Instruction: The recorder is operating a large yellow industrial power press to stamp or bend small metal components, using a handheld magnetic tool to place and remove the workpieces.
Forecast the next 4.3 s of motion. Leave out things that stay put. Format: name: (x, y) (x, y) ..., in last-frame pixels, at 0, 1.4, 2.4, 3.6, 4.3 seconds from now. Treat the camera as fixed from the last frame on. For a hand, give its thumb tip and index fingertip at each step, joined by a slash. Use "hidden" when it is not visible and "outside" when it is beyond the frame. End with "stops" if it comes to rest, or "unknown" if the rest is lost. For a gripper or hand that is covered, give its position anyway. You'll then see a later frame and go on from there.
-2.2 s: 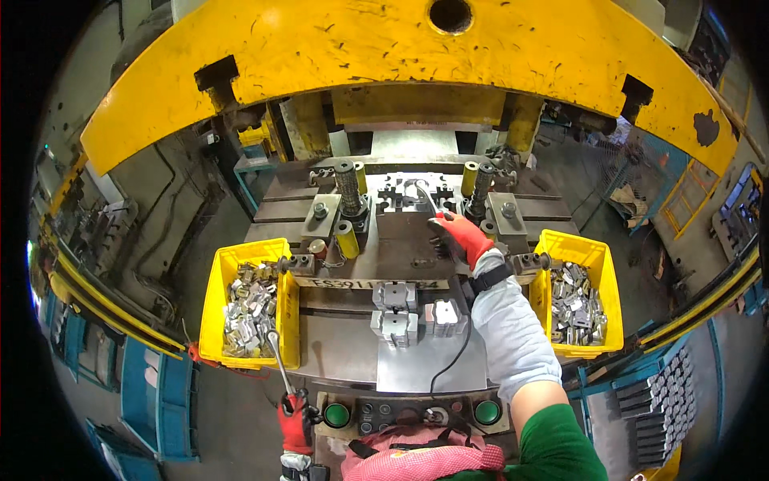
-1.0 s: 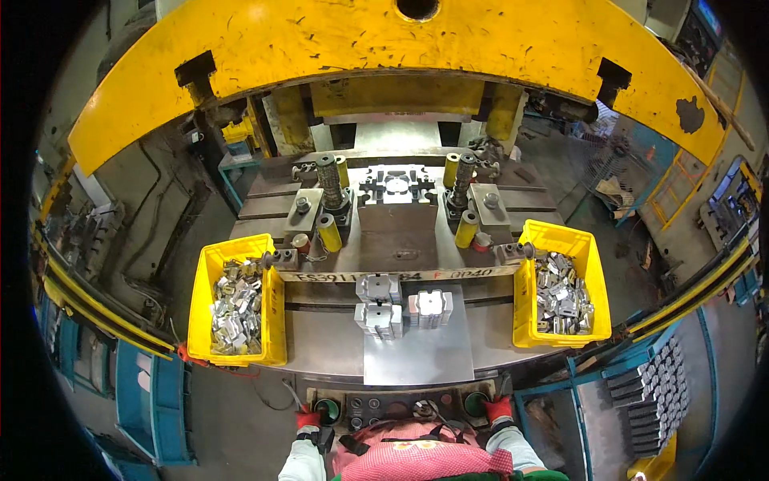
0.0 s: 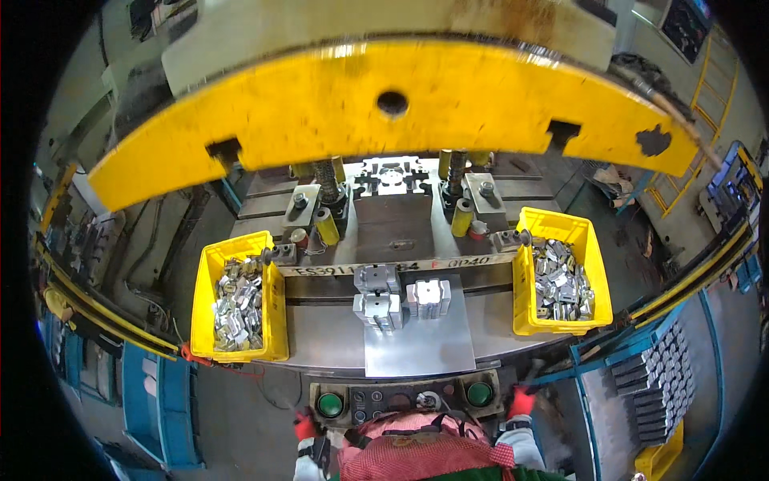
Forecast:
magnetic pickup wand: (298, 412) (220, 318) (241, 339) (256, 402) (299, 397)
magnetic pickup wand: (530, 376) (560, 296) (458, 319) (542, 257) (505, 375)
stamped metal blank: (429, 291) (429, 291) (429, 292) (392, 175) (392, 175)
left hand: (306, 413)/(303, 413) (244, 346)/(238, 343) (249, 362)/(251, 364) (279, 411)/(277, 413) (328, 407)/(304, 407)
right hand: (519, 385)/(526, 385) (545, 332)/(563, 317) (469, 358)/(476, 328) (514, 295)/(530, 280) (487, 394)/(513, 383)

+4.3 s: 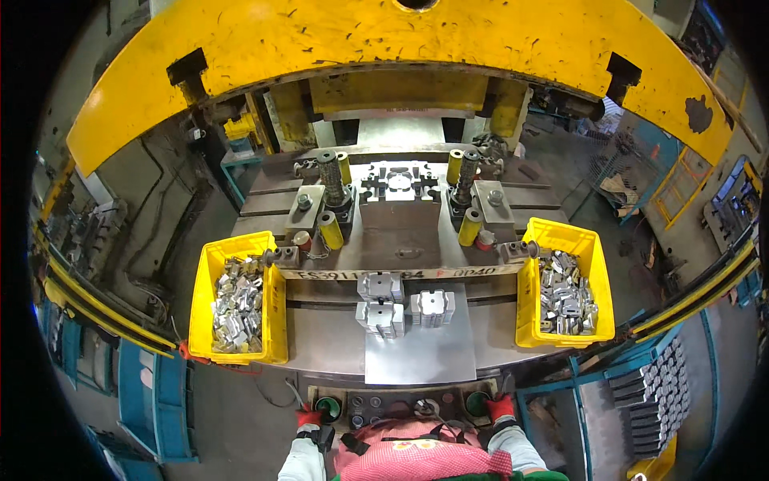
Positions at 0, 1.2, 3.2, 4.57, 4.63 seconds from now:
magnetic pickup wand: (298, 397) (242, 389) (264, 359) (298, 393) (299, 392)
magnetic pickup wand: (505, 385) (588, 375) (415, 196) (506, 386) (507, 386)
stamped metal blank: (433, 302) (433, 302) (403, 183) stops
left hand: (326, 409)/(303, 407) (270, 404)/(264, 402) (283, 388)/(284, 384) (326, 408)/(302, 405) (324, 408)/(302, 405)
right hand: (485, 403)/(512, 393) (559, 378)/(569, 379) (414, 215)/(417, 214) (484, 403)/(509, 395) (484, 403)/(510, 394)

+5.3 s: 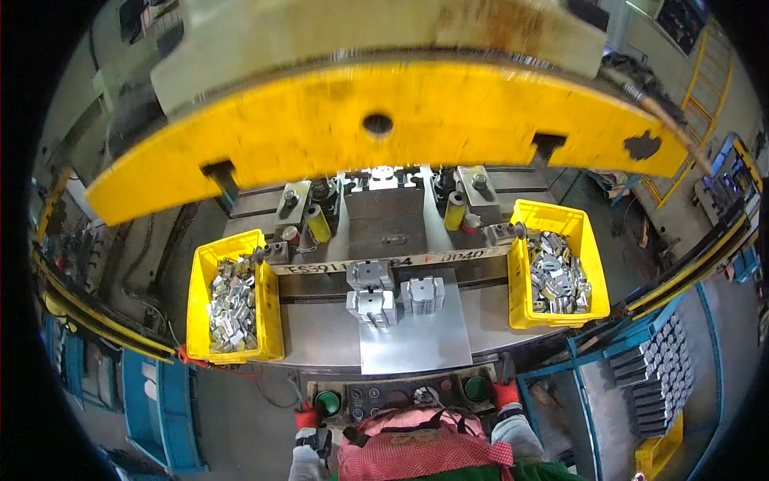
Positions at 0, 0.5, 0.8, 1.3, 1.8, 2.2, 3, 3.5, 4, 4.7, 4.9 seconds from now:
magnetic pickup wand: (299, 396) (282, 234) (361, 183) (239, 333) (250, 342) (252, 358) (305, 394) (295, 393) (294, 392) (237, 347) (331, 203)
magnetic pickup wand: (506, 368) (474, 209) (401, 176) (569, 301) (451, 277) (399, 181) (530, 367) (501, 370) (501, 369) (580, 299) (441, 190)
stamped metal blank: (422, 290) (422, 290) (422, 290) (422, 290) (429, 247) (383, 173) stops
left hand: (307, 404)/(305, 408) (291, 271)/(285, 258) (359, 203)/(357, 205) (260, 363)/(253, 355) (274, 373)/(271, 361) (281, 385)/(277, 377) (320, 405)/(309, 409) (325, 404)/(302, 406) (324, 402)/(303, 400) (262, 370)/(244, 359) (325, 241)/(323, 238)
right hand: (493, 384)/(507, 379) (478, 246)/(490, 224) (405, 199)/(410, 185) (553, 331)/(569, 316) (456, 317)/(460, 294) (401, 204)/(407, 195) (515, 380)/(536, 373) (485, 389)/(506, 380) (484, 388)/(505, 380) (554, 322)/(569, 313) (450, 234)/(457, 211)

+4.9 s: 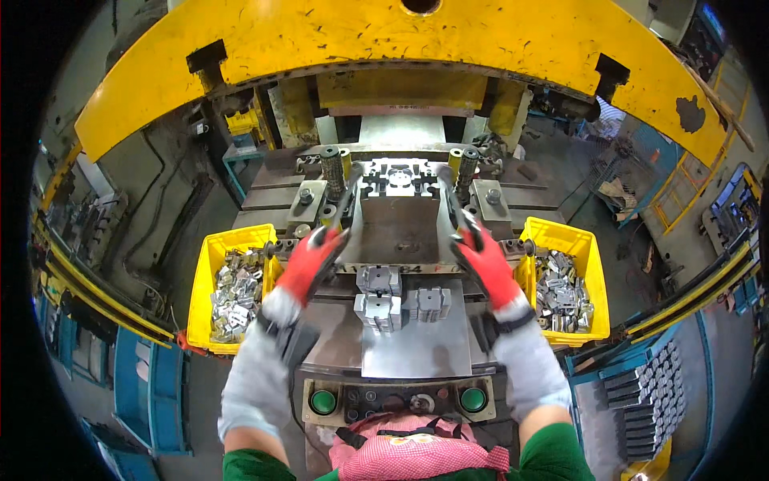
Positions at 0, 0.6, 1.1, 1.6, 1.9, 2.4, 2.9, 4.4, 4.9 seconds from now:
magnetic pickup wand: (344, 204) (253, 275) (257, 333) (262, 352) (251, 372) (295, 393) (291, 389) (376, 184) (236, 295)
magnetic pickup wand: (454, 201) (575, 280) (447, 321) (415, 190) (433, 182) (529, 382) (499, 382) (415, 184) (568, 297)
stamped metal blank: (430, 298) (430, 298) (426, 295) (399, 175) (396, 177) (396, 177) (396, 177) (396, 177) hidden
left hand: (335, 242)/(333, 239) (268, 316)/(258, 306) (275, 364)/(270, 360) (282, 384)/(274, 378) (277, 393)/(270, 391) (316, 405)/(299, 406) (316, 405)/(295, 402) (376, 207)/(372, 211) (256, 335)/(244, 325)
right hand: (460, 245)/(468, 222) (550, 314)/(568, 298) (455, 352)/(460, 332) (411, 215)/(419, 205) (439, 216)/(442, 207) (511, 393)/(528, 387) (478, 400)/(503, 391) (420, 211)/(424, 199) (547, 331)/(561, 315)

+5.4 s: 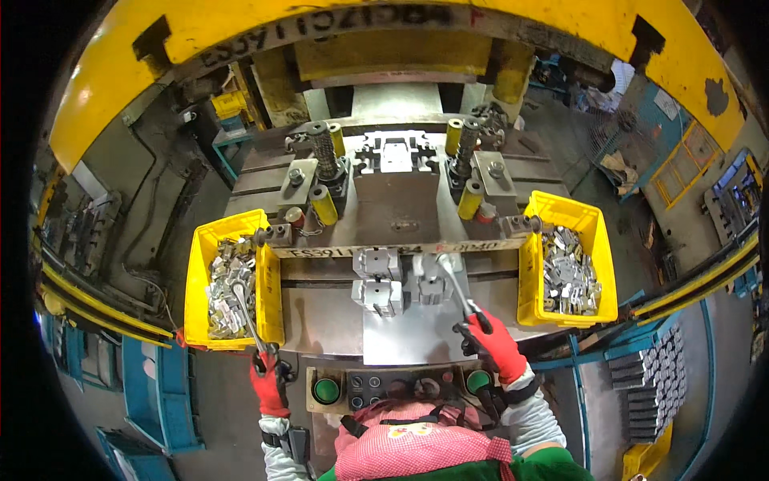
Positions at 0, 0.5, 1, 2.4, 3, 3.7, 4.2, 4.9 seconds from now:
magnetic pickup wand: (251, 322) (263, 347) (256, 352) (296, 375) (295, 375) (273, 393) (369, 157) (240, 322)
magnetic pickup wand: (459, 292) (406, 163) (417, 158) (504, 359) (503, 357) (562, 371) (429, 155) (548, 301)
stamped metal blank: (435, 265) (391, 153) (396, 153) (396, 153) (396, 153) (396, 153) (396, 153) hidden
left hand: (270, 353)/(269, 351) (285, 376)/(282, 372) (281, 379)/(272, 373) (320, 390)/(300, 385) (319, 391)/(297, 388) (289, 397)/(286, 399) (365, 186)/(363, 190) (253, 354)/(246, 356)
right hand: (466, 323)/(468, 303) (409, 184)/(412, 179) (418, 184)/(430, 174) (483, 378)/(510, 368) (482, 377)/(508, 368) (545, 371)/(548, 371) (434, 191)/(437, 179) (536, 336)/(552, 319)

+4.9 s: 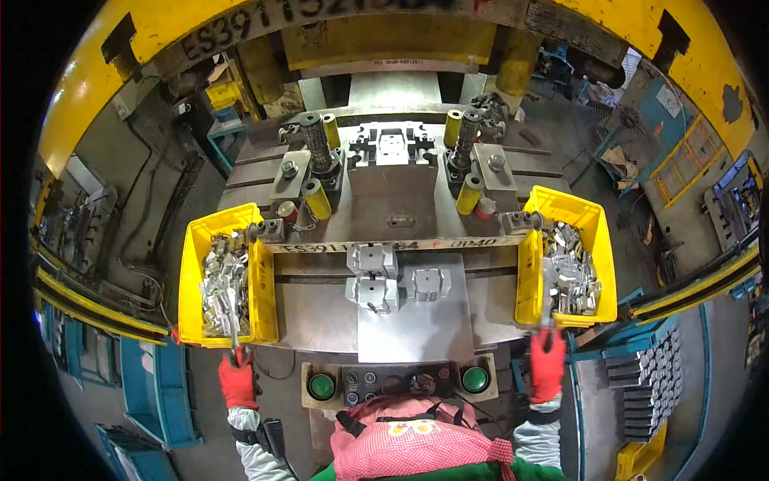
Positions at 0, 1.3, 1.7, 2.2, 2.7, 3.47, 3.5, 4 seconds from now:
magnetic pickup wand: (233, 320) (259, 387) (289, 378) (292, 370) (289, 370) (315, 201) (334, 178) (262, 205)
magnetic pickup wand: (547, 301) (524, 216) (500, 357) (503, 359) (500, 359) (472, 189) (454, 169) (536, 191)
left hand: (247, 353)/(240, 354) (284, 400)/(278, 399) (316, 387)/(303, 388) (322, 384)/(298, 384) (323, 385)/(291, 383) (315, 243)/(314, 232) (330, 223)/(329, 217) (279, 254)/(271, 244)
right hand: (533, 336)/(550, 320) (507, 258)/(517, 241) (498, 372)/(516, 364) (481, 377)/(510, 367) (480, 376)/(504, 367) (482, 236)/(491, 209) (468, 222)/(475, 198) (524, 247)/(540, 223)

